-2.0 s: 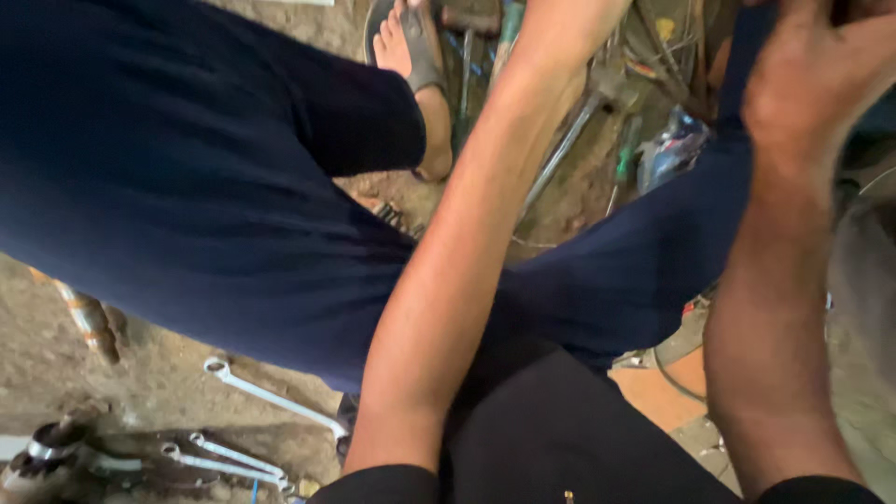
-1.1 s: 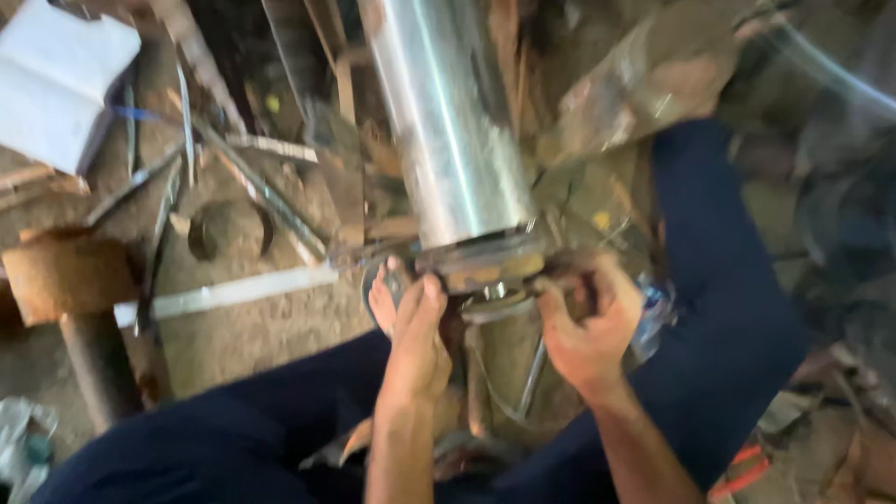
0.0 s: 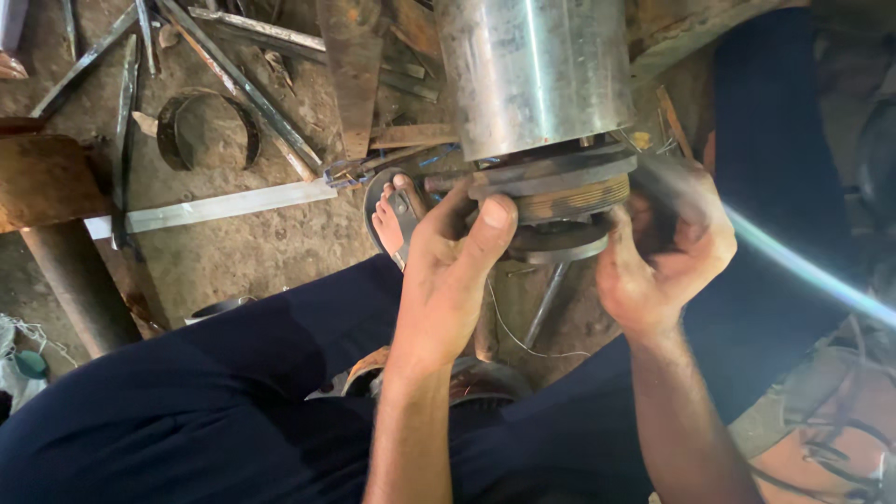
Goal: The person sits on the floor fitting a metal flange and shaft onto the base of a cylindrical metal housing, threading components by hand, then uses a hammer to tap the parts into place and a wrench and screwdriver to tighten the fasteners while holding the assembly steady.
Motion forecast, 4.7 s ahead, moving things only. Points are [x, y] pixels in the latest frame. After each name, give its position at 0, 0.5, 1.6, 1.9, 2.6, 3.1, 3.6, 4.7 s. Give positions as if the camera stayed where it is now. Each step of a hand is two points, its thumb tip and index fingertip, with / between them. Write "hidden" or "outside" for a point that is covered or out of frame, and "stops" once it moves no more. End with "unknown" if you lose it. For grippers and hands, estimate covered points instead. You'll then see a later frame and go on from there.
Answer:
threaded metal flange with shaft: [556, 189] [562, 179] [559, 168] [558, 166] [562, 169] [562, 165] [568, 163] [570, 160]
left hand: [499, 204]/[521, 170] [481, 194]/[530, 170] [495, 186]/[519, 163] [499, 182]/[530, 164] [496, 188]/[531, 165] [497, 181]/[535, 161] [501, 176]/[550, 155] [497, 181]/[549, 161]
right hand: [612, 197]/[639, 172] [617, 189]/[659, 164] [624, 200]/[627, 184] [617, 195]/[613, 174] [615, 204]/[595, 187] [614, 194]/[597, 180] [623, 189]/[602, 178] [620, 192]/[606, 186]

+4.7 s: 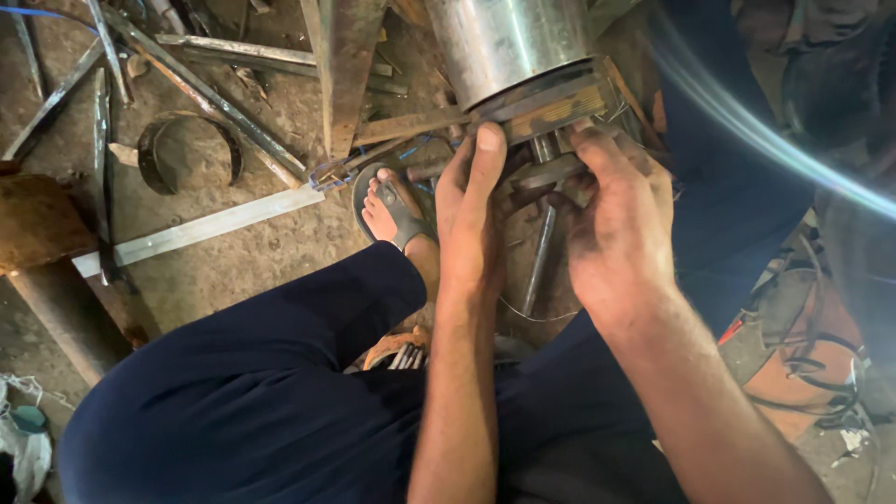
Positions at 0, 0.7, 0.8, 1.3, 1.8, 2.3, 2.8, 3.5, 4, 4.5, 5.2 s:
threaded metal flange with shaft: [539, 109] [533, 125] [530, 128] [523, 148] [528, 135] [521, 118] [532, 122] [525, 114] [536, 110] [531, 104] [539, 105]
left hand: [483, 132]/[520, 118] [484, 141]/[501, 122] [480, 139]/[496, 125] [479, 154]/[493, 139] [478, 146]/[460, 128] [470, 127]/[471, 109] [489, 130]/[461, 119] [502, 139]/[502, 124] [520, 125]/[520, 114] [504, 133]/[497, 111] [463, 101]/[507, 95]
right hand: [584, 129]/[572, 126] [581, 137]/[571, 124] [578, 141]/[569, 133] [570, 150]/[552, 137] [627, 154]/[610, 164] [575, 136]/[564, 121] [587, 132]/[574, 114] [576, 134]/[572, 140] [589, 125]/[573, 129] [584, 123]/[571, 124] [588, 121]/[573, 106]

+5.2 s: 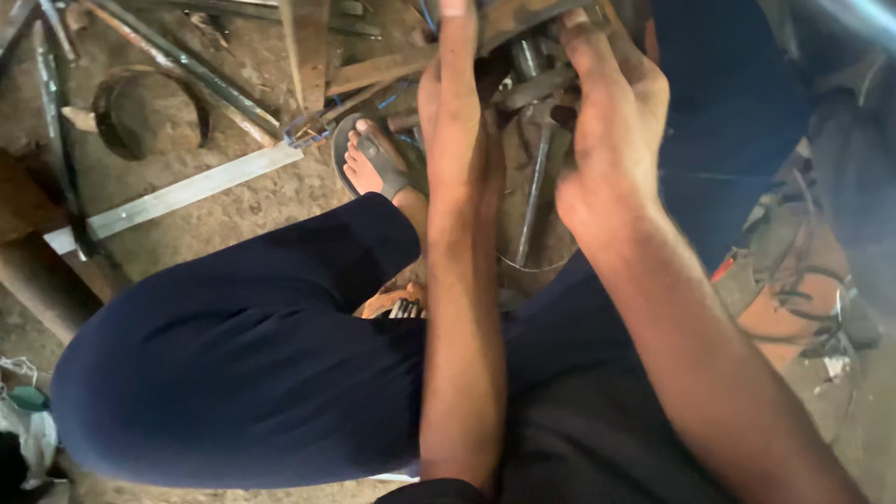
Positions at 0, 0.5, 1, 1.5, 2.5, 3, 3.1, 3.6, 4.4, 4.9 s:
threaded metal flange with shaft: [521, 17] [515, 28] [502, 45] [502, 29] [511, 71] [527, 72] [534, 72] [534, 73] [508, 14] [500, 42]
left hand: [437, 15]/[486, 13] [454, 30]/[497, 33] [441, 61]/[477, 50] [431, 43]/[441, 51] [459, 47]/[478, 57] [480, 56]/[476, 35] [493, 56]/[491, 41] [467, 57]/[475, 36] [452, 43]/[462, 38] [471, 75]/[462, 53]
right hand: [575, 30]/[558, 15] [568, 41]/[554, 40] [553, 62]/[539, 61] [558, 46]/[549, 53] [570, 50]/[578, 66] [581, 34]/[596, 59] [595, 45]/[610, 58] [586, 56]/[594, 59] [605, 40]/[600, 60] [570, 43]/[567, 21]

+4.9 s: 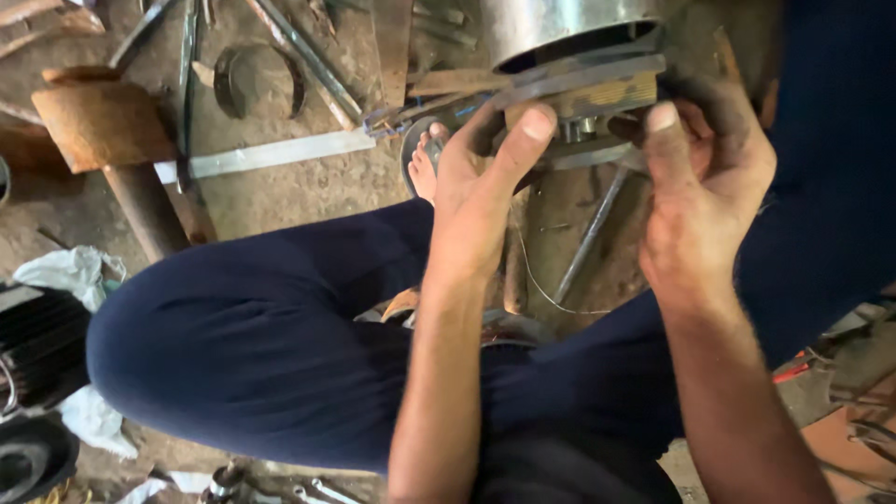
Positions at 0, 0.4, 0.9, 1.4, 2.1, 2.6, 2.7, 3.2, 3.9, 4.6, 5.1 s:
threaded metal flange with shaft: [581, 92] [575, 130] [581, 135] [574, 130] [568, 111] [570, 93] [571, 93] [573, 93] [576, 89] [568, 101] [567, 129]
left hand: [537, 123]/[542, 92] [533, 157]/[531, 117] [539, 165]/[520, 111] [536, 162]/[492, 110] [519, 151]/[475, 121] [521, 130]/[453, 79] [518, 127]/[452, 71] [532, 126]/[486, 85] [540, 119]/[497, 87] [529, 141]/[485, 100] [538, 163]/[488, 117]
right hand: [657, 110]/[662, 84] [643, 144]/[663, 107] [647, 142]/[667, 98] [643, 146]/[661, 103] [644, 125]/[659, 79] [635, 106]/[666, 47] [634, 107]/[664, 46] [634, 106]/[665, 56] [636, 101]/[651, 65] [638, 118]/[652, 98] [632, 141]/[659, 100]

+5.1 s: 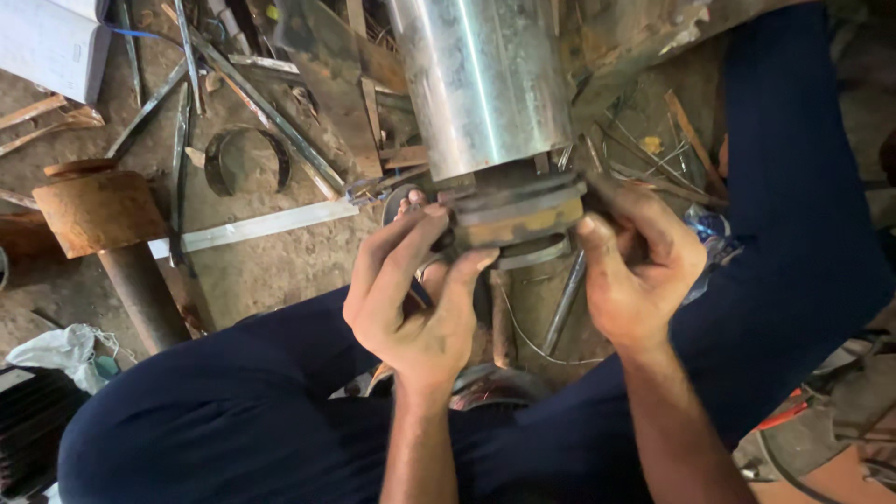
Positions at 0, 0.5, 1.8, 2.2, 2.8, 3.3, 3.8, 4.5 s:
threaded metal flange with shaft: [515, 213] [509, 185] [512, 180] [516, 174] [511, 174] [506, 165] [521, 176] [512, 175]
left hand: [488, 248]/[435, 213] [474, 220]/[425, 192] [476, 214]/[427, 178] [462, 211]/[429, 182] [460, 208]/[428, 179] [458, 203]/[425, 174] [472, 205]/[433, 186] [473, 207]/[431, 183]
right hand: [580, 216]/[600, 179] [575, 192]/[592, 159] [594, 187]/[607, 176] [569, 196]/[569, 203] [560, 193]/[558, 198] [563, 183]/[568, 196] [527, 255]/[530, 242] [534, 259]/[535, 247]

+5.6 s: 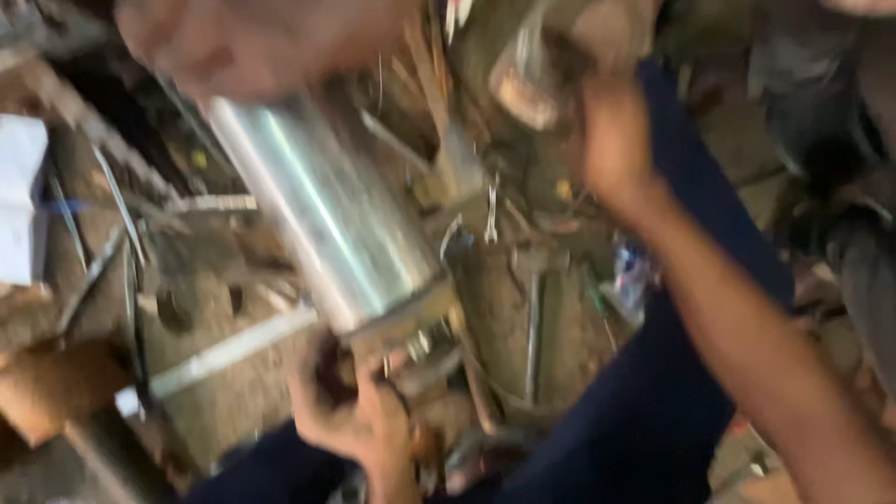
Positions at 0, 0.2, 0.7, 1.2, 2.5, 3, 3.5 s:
threaded metal flange with shaft: [403, 325] [404, 331] [401, 331] [372, 376] stops
clear plastic jar of fasteners: [567, 59] [553, 111] [550, 123] [553, 119] [537, 153] [550, 160] [557, 176]
left hand: [369, 342]/[319, 324] [370, 359]/[323, 338] [367, 363]/[322, 345] [439, 307]/[422, 300] [550, 169]/[512, 141] [556, 184]/[556, 186] [544, 191]/[520, 172]
right hand: [572, 120]/[577, 87] [562, 210]/[549, 180] [554, 212]/[539, 188] [556, 202]/[540, 181] unknown

